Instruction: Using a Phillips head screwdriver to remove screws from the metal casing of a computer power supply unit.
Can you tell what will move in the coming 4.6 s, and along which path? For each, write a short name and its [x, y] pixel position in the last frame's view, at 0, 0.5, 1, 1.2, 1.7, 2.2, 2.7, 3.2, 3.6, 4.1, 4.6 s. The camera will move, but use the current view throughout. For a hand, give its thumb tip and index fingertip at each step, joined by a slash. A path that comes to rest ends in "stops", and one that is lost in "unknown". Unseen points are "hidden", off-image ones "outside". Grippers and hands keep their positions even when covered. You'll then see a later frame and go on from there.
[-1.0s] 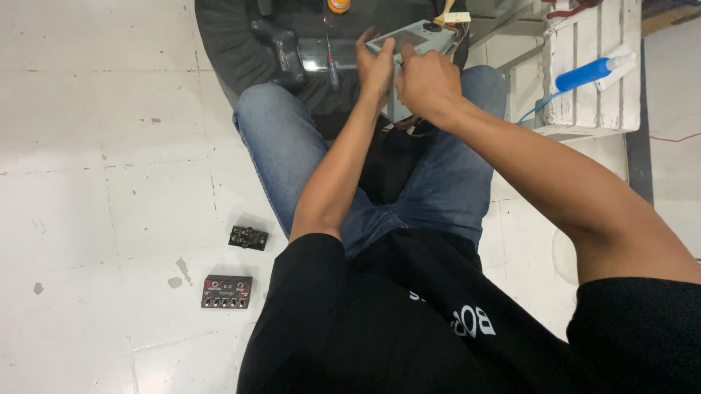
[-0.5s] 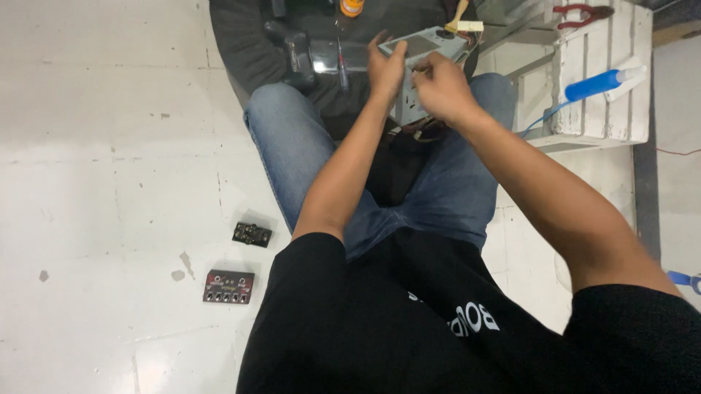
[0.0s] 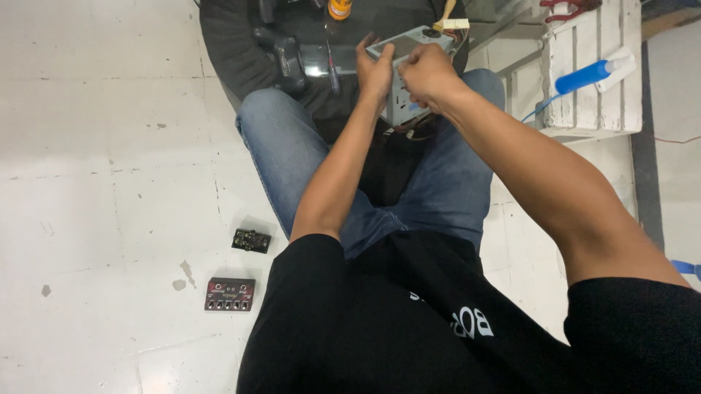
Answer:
orange-handled screwdriver: [405, 68] [408, 75] [411, 83] [405, 70] [406, 76] [408, 82] [406, 79] [405, 75] [407, 80] [410, 85] hidden
right hand: [404, 68]/[409, 76] [402, 81]/[391, 49] [404, 71]/[402, 73] [403, 70]/[399, 76] [399, 74]/[404, 66] [409, 76]/[403, 84] [407, 81]/[408, 66] [404, 71]/[407, 77] [404, 85]/[398, 65] [404, 72]/[402, 80] [401, 83]/[397, 57]

